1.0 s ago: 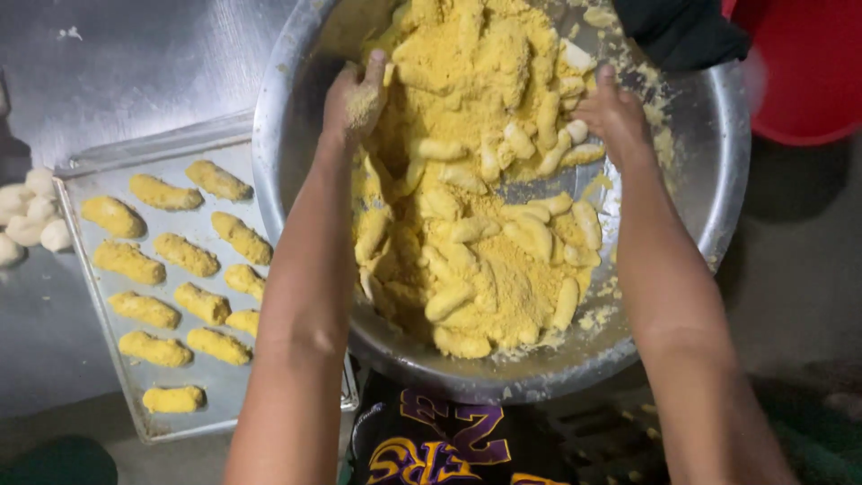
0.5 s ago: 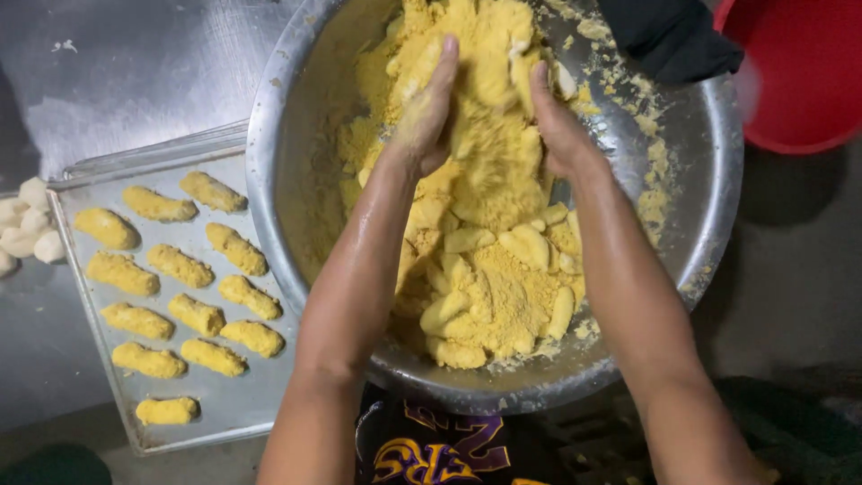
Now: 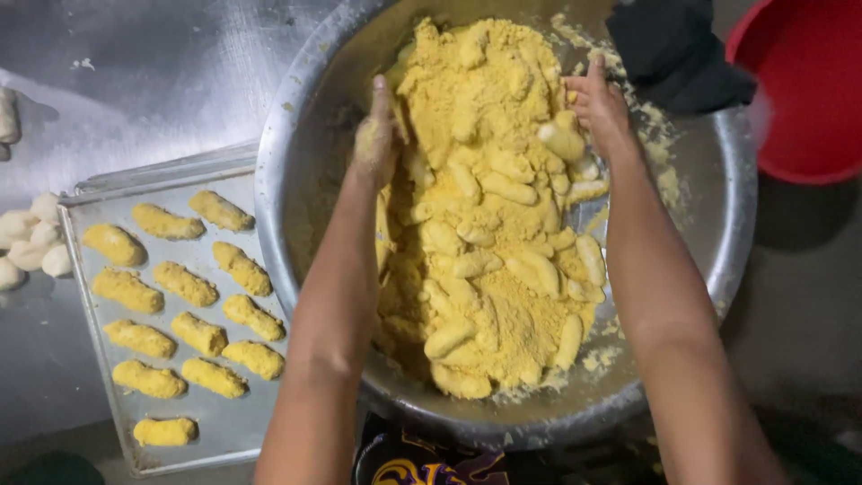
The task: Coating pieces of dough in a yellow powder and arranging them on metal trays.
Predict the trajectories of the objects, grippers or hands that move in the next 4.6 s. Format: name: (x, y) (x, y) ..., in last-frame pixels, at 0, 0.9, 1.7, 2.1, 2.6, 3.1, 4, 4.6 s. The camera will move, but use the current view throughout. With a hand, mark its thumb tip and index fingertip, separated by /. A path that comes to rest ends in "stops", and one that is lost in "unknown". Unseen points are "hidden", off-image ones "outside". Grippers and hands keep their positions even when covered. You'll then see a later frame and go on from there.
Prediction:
heap of dough pieces in yellow powder: (488, 209) (486, 215) (492, 209) (493, 209) (482, 191) (495, 204) (498, 208) (487, 209)
left hand: (380, 84)/(396, 118) (401, 71)/(415, 112) (422, 112)/(403, 126) (441, 126)/(391, 135) (514, 96)/(482, 92) (416, 82)/(425, 102) (415, 58)/(425, 86) (415, 111)/(386, 106)
right hand: (591, 62)/(564, 80) (525, 28)/(510, 51) (623, 153)/(605, 171) (580, 143)/(563, 155) (592, 100)/(564, 134) (578, 89)/(566, 103) (568, 45)/(541, 69) (565, 28)/(538, 56)

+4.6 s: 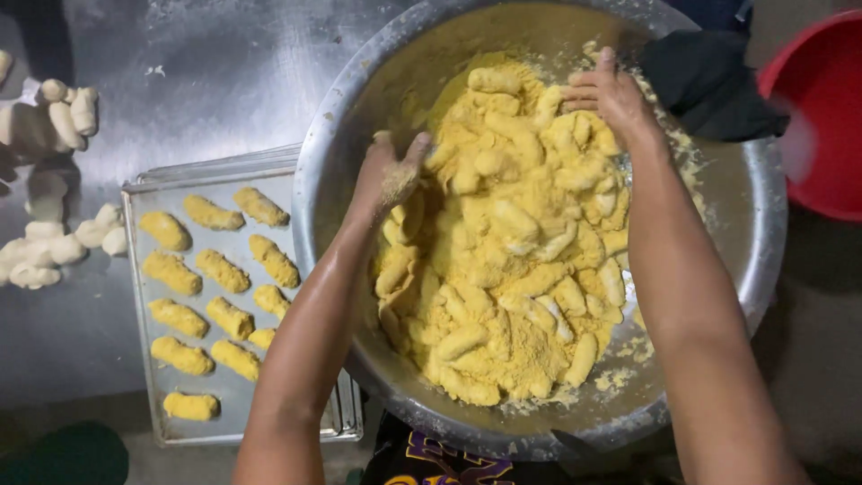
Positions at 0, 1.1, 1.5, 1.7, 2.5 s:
heap of dough pieces in yellow powder: (505, 232) (521, 231) (517, 223) (519, 226) (533, 230)
left hand: (438, 130)/(411, 123) (452, 131)/(460, 155) (510, 162)/(511, 167) (477, 182)/(458, 174) (499, 150)/(517, 161)
right hand: (597, 54)/(569, 81) (592, 134)/(596, 149) (598, 153)/(582, 165) (651, 170)/(637, 187) (614, 151)/(589, 170)

